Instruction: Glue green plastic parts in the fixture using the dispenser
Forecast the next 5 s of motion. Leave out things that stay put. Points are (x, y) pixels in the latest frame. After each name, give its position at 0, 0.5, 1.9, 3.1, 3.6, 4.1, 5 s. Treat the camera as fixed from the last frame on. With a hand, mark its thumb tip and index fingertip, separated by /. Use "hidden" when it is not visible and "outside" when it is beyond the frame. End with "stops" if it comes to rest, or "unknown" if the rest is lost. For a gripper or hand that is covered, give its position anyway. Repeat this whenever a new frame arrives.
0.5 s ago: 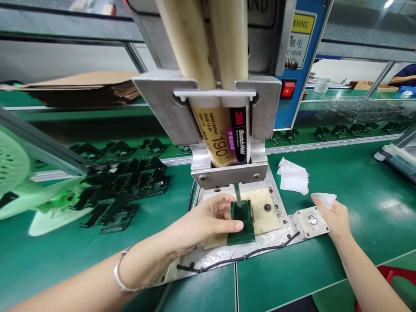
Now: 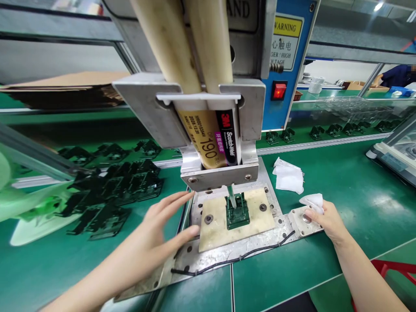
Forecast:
left hand: (193, 223)/(190, 195) (153, 250)/(166, 246) unknown
right hand: (302, 210)/(301, 204) (303, 212)/(301, 204) (299, 211)/(297, 200) (310, 208)/(310, 200) (310, 208)/(311, 199) (306, 209)/(306, 203) (304, 211)/(304, 206)

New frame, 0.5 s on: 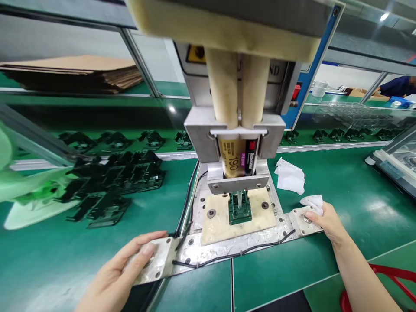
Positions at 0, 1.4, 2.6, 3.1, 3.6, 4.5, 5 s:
white wiping cloth: (313, 204) (309, 198) (320, 201) (319, 200) (317, 203) (315, 203) (302, 246)
green plastic part: (240, 208) (240, 208) (240, 208) (240, 208) (240, 208) (242, 211) (232, 268)
right hand: (303, 212)/(301, 204) (299, 210)/(297, 200) (310, 209)/(310, 201) (310, 208)/(310, 200) (306, 209)/(305, 204) (304, 211)/(304, 206) unknown

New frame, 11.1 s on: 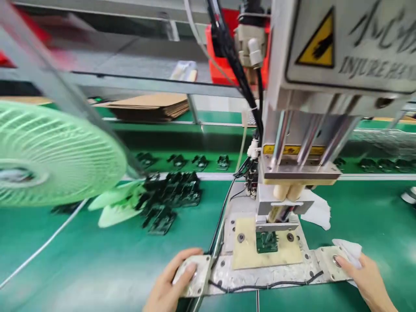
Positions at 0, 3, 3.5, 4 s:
green plastic part: (266, 241) (261, 228) outside hidden

